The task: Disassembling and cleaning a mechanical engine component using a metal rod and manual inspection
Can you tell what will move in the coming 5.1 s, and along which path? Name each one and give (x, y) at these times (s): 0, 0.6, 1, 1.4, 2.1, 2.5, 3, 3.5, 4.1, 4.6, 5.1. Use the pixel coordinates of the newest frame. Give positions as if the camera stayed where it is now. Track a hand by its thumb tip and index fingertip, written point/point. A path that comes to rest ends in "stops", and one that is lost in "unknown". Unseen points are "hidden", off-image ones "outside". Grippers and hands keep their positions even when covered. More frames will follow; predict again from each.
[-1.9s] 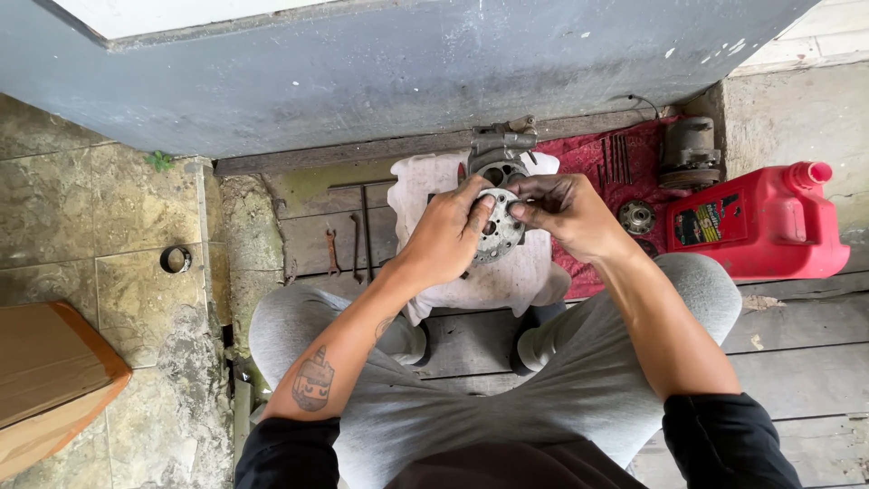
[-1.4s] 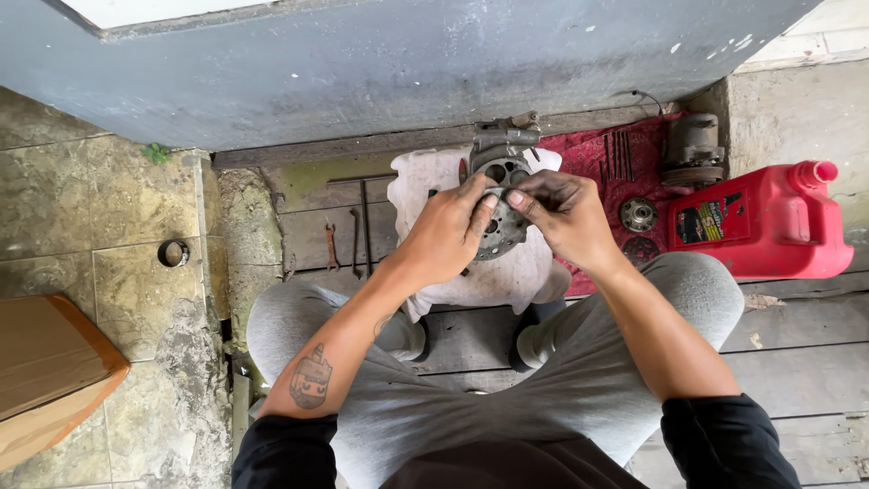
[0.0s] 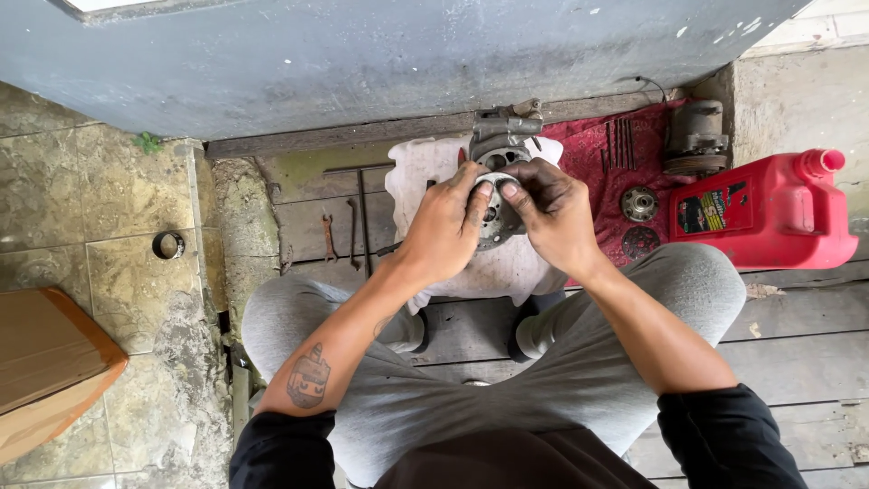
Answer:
round perforated metal plate: (492, 211) (483, 203) (490, 214) (506, 197) (512, 208) (508, 208) (500, 196) (495, 197) (489, 206) (494, 202) (492, 196)
small grey sandpaper scrap: (505, 185) (522, 174) (503, 194) (519, 181) (524, 189) (531, 183) (549, 164) (532, 175) (522, 189) (526, 178) (535, 172)
left hand: (484, 185)/(497, 180) (474, 177)/(488, 177) (485, 188)/(499, 194) (488, 195)/(488, 164) (495, 203)/(506, 171) (489, 197)/(502, 168) (473, 187)/(487, 159) (469, 189)/(482, 161) (479, 198)/(495, 174) (480, 192)/(497, 165) (472, 185)/(488, 157)
right hand: (502, 190)/(500, 177) (521, 179)/(519, 168) (506, 196)/(515, 167) (517, 185)/(522, 172) (523, 192)/(529, 189) (529, 182)/(521, 187) (549, 164)/(534, 156) (535, 179)/(540, 167) (524, 194)/(523, 185) (523, 177)/(529, 176) (539, 175)/(548, 162)

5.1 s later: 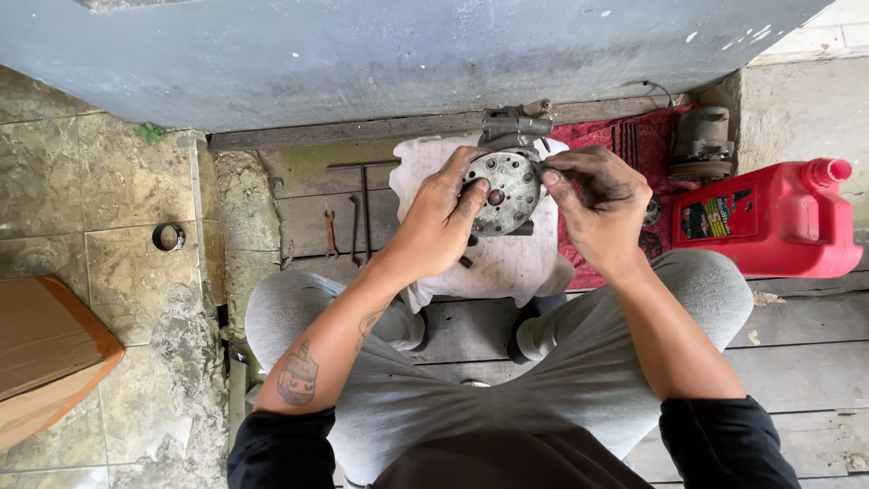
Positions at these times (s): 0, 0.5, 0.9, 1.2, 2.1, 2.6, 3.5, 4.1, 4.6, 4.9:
round perforated metal plate: (498, 194) (499, 200) (501, 206) (501, 211) (500, 192) (497, 193) (511, 209) (519, 214) (491, 190) (488, 192)
small grey sandpaper scrap: (542, 171) (530, 181) (529, 192) (528, 197) (527, 177) (506, 189) (527, 172) (554, 155) (543, 174) (527, 176)
left hand: (478, 183)/(495, 155) (484, 197)/(497, 168) (484, 200)/(498, 173) (490, 203)/(502, 174) (477, 178)/(497, 151) (481, 183)/(489, 155) (494, 196)/(506, 172) (500, 201)/(508, 170) (471, 180)/(474, 147) (470, 183)/(469, 152)
right hand: (545, 173)/(555, 161) (531, 181)/(536, 163) (528, 195)/(520, 190) (530, 196)/(521, 196) (523, 175)/(537, 174) (504, 192)/(514, 177) (521, 178)/(518, 181) (560, 149)/(548, 176) (546, 171)/(540, 154) (528, 179)/(533, 168)

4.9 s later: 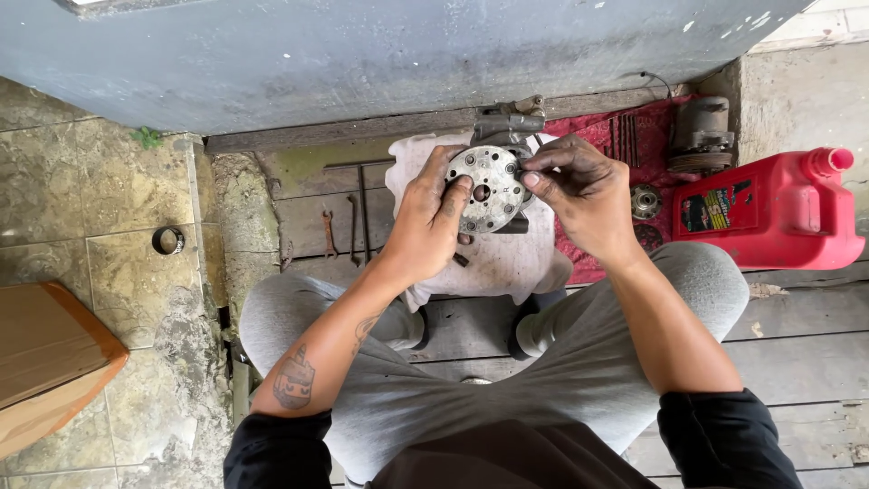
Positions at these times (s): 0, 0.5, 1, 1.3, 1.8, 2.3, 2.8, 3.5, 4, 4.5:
round perforated metal plate: (483, 189) (495, 205) (472, 186) (472, 190) (475, 187) (480, 195) (482, 210) (482, 215) (464, 200) (475, 203)
small grey sandpaper scrap: (521, 173) (529, 168) (547, 168) (527, 190) (521, 172) (516, 176) (518, 185) (518, 192) (553, 168) (492, 199)
left hand: (465, 179)/(464, 149) (482, 193)/(486, 159) (454, 176)/(450, 140) (454, 178)/(452, 145) (457, 175)/(463, 142) (461, 178)/(477, 157) (470, 183)/(487, 173) (475, 182)/(490, 186) (449, 167)/(467, 173) (466, 171)/(484, 178)
right hand: (523, 175)/(527, 164) (534, 166)/(526, 185) (549, 172)/(549, 185) (538, 178)/(563, 185) (517, 181)/(518, 172) (516, 187)/(521, 168) (524, 189)/(522, 185) (521, 194)/(516, 195) (547, 165)/(556, 177) (489, 203)/(493, 191)

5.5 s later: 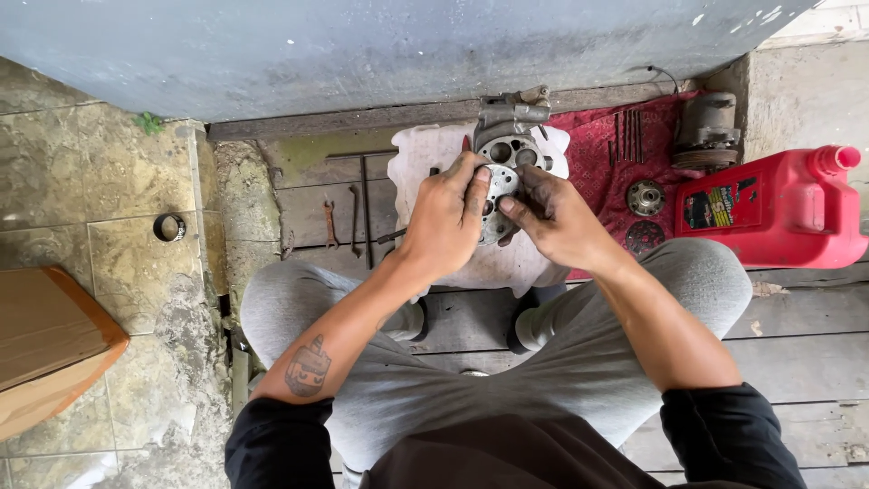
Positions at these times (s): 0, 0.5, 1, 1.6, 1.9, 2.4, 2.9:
round perforated metal plate: (487, 205) (483, 203) (472, 189) (492, 202) (496, 205) (489, 190) (493, 182)
small grey sandpaper scrap: (504, 201) (510, 205) (530, 171) (512, 179) (519, 181) (511, 155) (509, 149)
left hand: (481, 171)/(499, 178) (471, 165)/(490, 176) (455, 155)/(472, 164) (486, 170)/(497, 177) (489, 175)/(505, 179) (473, 161)/(490, 162) (473, 153)/(495, 165)
right hand: (500, 209)/(508, 212) (509, 210)/(494, 201) (536, 170)/(532, 138) (513, 182)/(530, 152) (513, 185)/(510, 158) (514, 160)/(510, 148) (515, 163)/(518, 136)

